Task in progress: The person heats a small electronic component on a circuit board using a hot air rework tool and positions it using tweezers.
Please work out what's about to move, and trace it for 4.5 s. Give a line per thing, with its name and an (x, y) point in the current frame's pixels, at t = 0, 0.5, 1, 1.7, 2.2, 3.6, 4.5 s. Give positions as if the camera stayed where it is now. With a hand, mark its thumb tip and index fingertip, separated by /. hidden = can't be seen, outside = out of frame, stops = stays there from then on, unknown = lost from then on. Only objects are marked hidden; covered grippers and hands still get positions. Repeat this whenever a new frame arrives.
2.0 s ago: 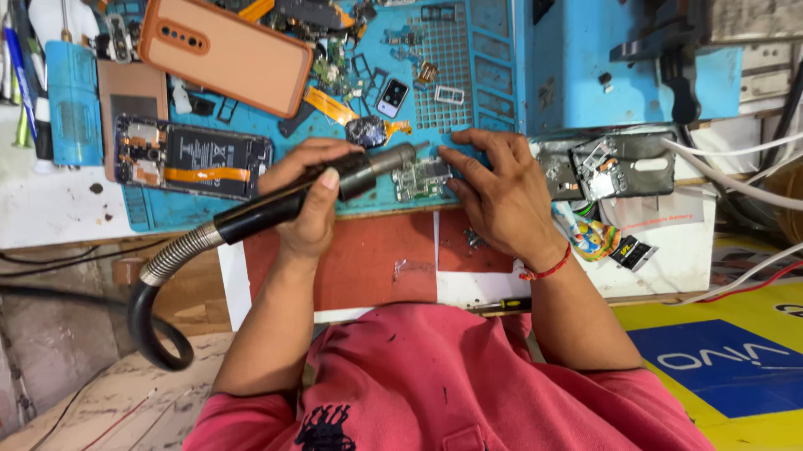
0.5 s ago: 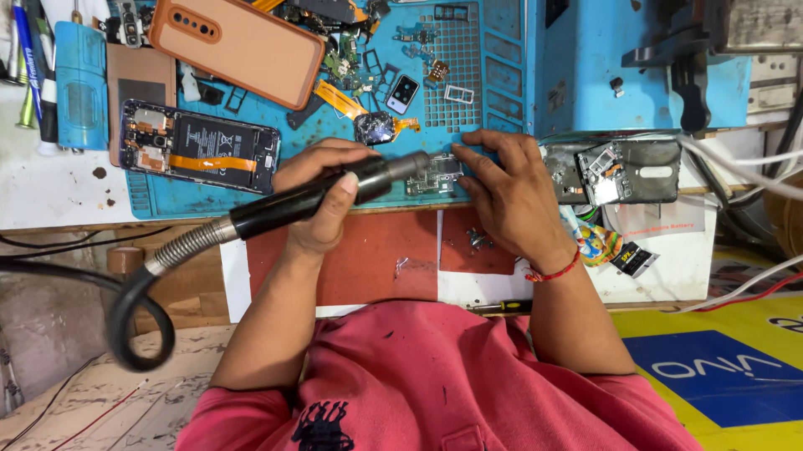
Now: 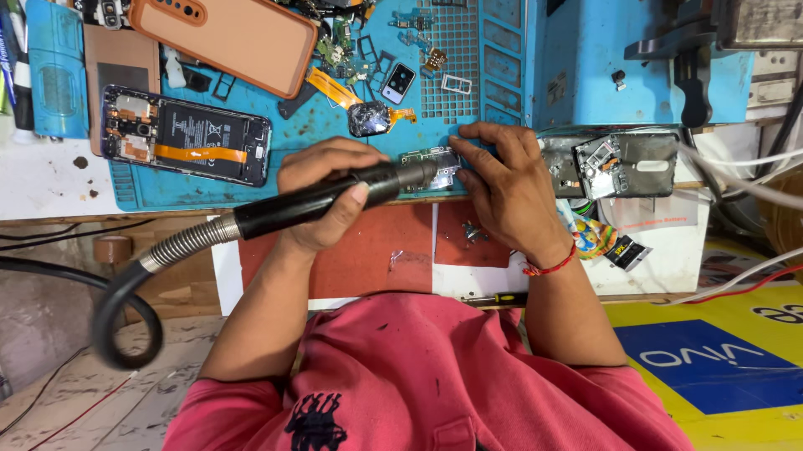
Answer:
black hot air rework gun: (320, 200) (327, 202) (307, 190) (311, 195) (310, 187) (309, 187) (303, 185)
left hand: (366, 189)/(372, 162) (376, 197)/(381, 175) (342, 173)/(355, 155) (350, 178)/(362, 158) (344, 173)/(357, 156) (346, 172)/(360, 153) (336, 166)/(354, 149)

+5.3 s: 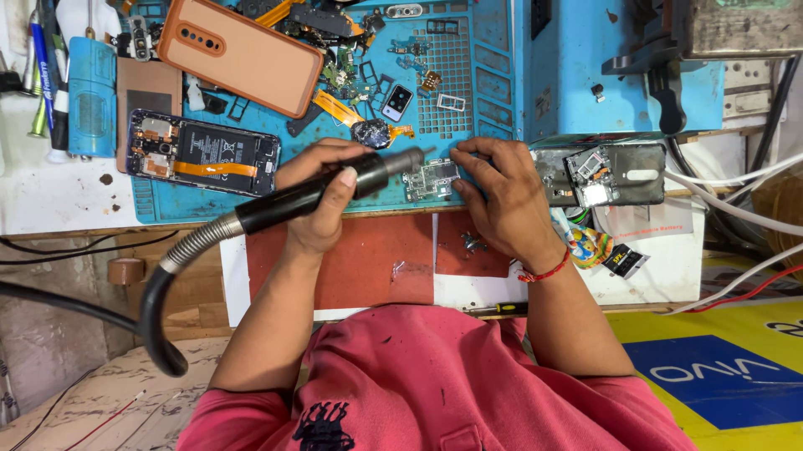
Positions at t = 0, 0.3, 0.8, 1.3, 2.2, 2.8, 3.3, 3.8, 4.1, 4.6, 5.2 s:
black hot air rework gun: (316, 192) (316, 201) (296, 195) (316, 180) (319, 183) (295, 176) (306, 182) (324, 187) (316, 182) (318, 199) (302, 198)
small green circuit board: (430, 180) (429, 182) (419, 205) (420, 190) (422, 188) (409, 185) (408, 190) (419, 181) (410, 187) (415, 190) (414, 196)
left hand: (351, 175)/(360, 158) (356, 187)/(366, 169) (338, 185)/(358, 154) (355, 166)/(361, 157) (359, 172)/(365, 158) (342, 172)/(351, 159) (336, 168)/(349, 156) (354, 186)/(374, 172) (349, 173)/(364, 160) (353, 198)/(368, 184) (340, 190)/(356, 177)
right hand: (459, 185)/(455, 154) (455, 183)/(452, 155) (447, 212)/(441, 183) (447, 197)/(441, 170) (450, 191)/(441, 165) (440, 192)/(434, 164) (440, 196)/(434, 171) (444, 192)/(434, 163) (441, 192)/(431, 165) (440, 199)/(428, 171) (444, 201)/(434, 175)

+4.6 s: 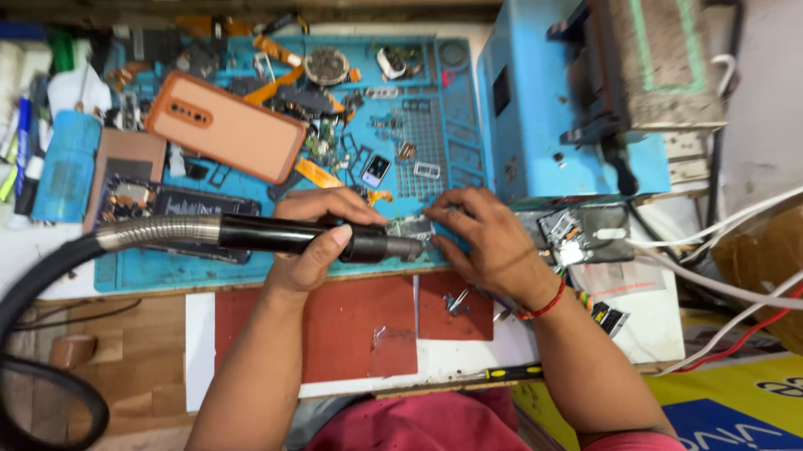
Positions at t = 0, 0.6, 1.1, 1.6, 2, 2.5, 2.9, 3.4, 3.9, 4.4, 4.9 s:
black hot air rework gun: (307, 238) (291, 235) (279, 248) (291, 241) (285, 229) (289, 256) (286, 212) stops
left hand: (347, 236)/(363, 223) (333, 225)/(351, 215) (326, 235)/(344, 221) (344, 232)/(359, 216) (336, 215)/(350, 200) (327, 249)/(349, 235) (322, 201)/(345, 189) (325, 188)/(341, 181) (337, 201)/(351, 193) (342, 207)/(355, 199) (333, 204)/(350, 195)
right hand: (438, 240)/(425, 211) (442, 243)/(432, 215) (443, 239)/(432, 215) (440, 233)/(430, 206) (443, 232)/(432, 205) (442, 253)/(429, 222) (449, 228)/(437, 198) stops

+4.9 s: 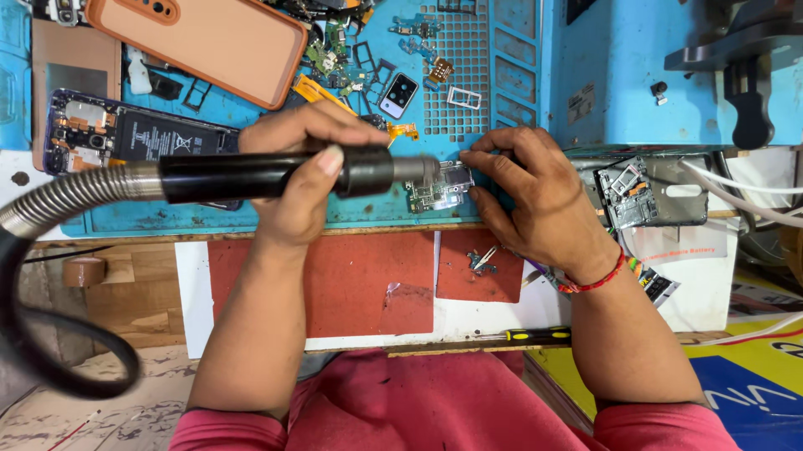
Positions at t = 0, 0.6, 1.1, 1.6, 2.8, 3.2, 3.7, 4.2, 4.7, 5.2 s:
black hot air rework gun: (284, 175) (306, 196) (295, 190) (297, 190) (298, 183) (304, 193) (303, 193) (310, 196) (293, 194) (287, 191)
left hand: (339, 163)/(359, 148) (362, 187)/(379, 168) (353, 179)/(372, 161) (354, 177)/(369, 158) (363, 174)/(374, 152) (363, 182)/(378, 161) (360, 182)/(375, 157) (368, 180)/(376, 157) (349, 185)/(368, 161) (346, 179)/(363, 159)
right hand: (476, 189)/(465, 156) (475, 191)/(463, 158) (475, 192)/(464, 158) (476, 191)/(465, 157) (473, 205)/(461, 158) (472, 206)/(462, 160) (479, 198)/(465, 156) stops

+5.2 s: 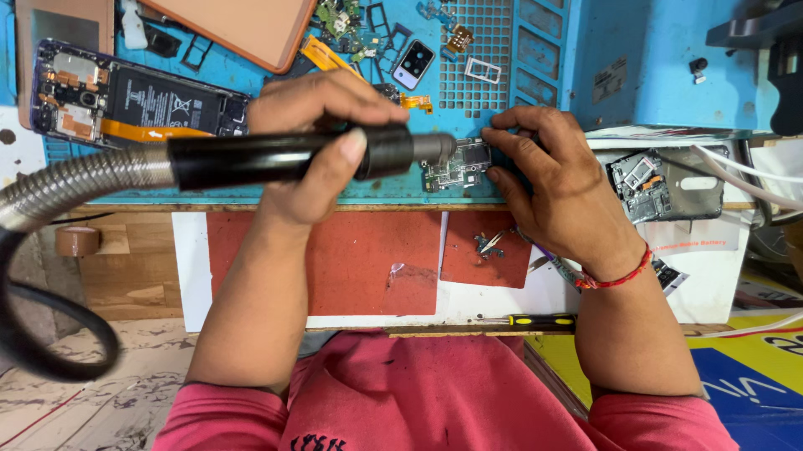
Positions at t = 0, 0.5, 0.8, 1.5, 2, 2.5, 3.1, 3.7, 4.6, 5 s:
black hot air rework gun: (299, 157) (293, 145) (301, 159) (309, 158) (307, 157) (316, 161) (310, 153) (313, 160) (331, 164) (312, 166)
left hand: (365, 147)/(380, 128) (344, 131)/(371, 112) (358, 154)/(382, 130) (366, 155)/(394, 134) (368, 145)/(393, 125) (381, 153)/(398, 132) (371, 141)/(394, 117) (377, 155)/(395, 130) (393, 155)/(403, 132) (377, 154)/(389, 125)

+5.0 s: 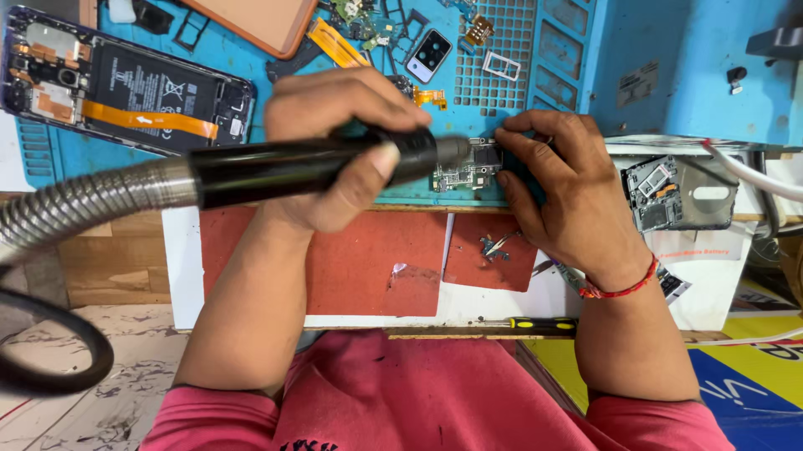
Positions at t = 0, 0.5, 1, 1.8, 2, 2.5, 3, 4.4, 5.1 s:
black hot air rework gun: (321, 167) (318, 169) (296, 156) (306, 151) (306, 144) (337, 156) (325, 156) (326, 166) (343, 165)
left hand: (393, 158)/(403, 126) (392, 166)/(403, 133) (368, 160)/(389, 130) (374, 145)/(398, 122) (376, 132)/(392, 106) (408, 152)/(417, 131) (394, 138)/(401, 107) (399, 158)/(413, 132) (408, 150)/(411, 121)
right hand: (506, 176)/(503, 135) (497, 187)/(504, 127) (490, 188)/(497, 131) (492, 191)/(499, 136) (492, 188)/(505, 129) (498, 180)/(511, 123) stops

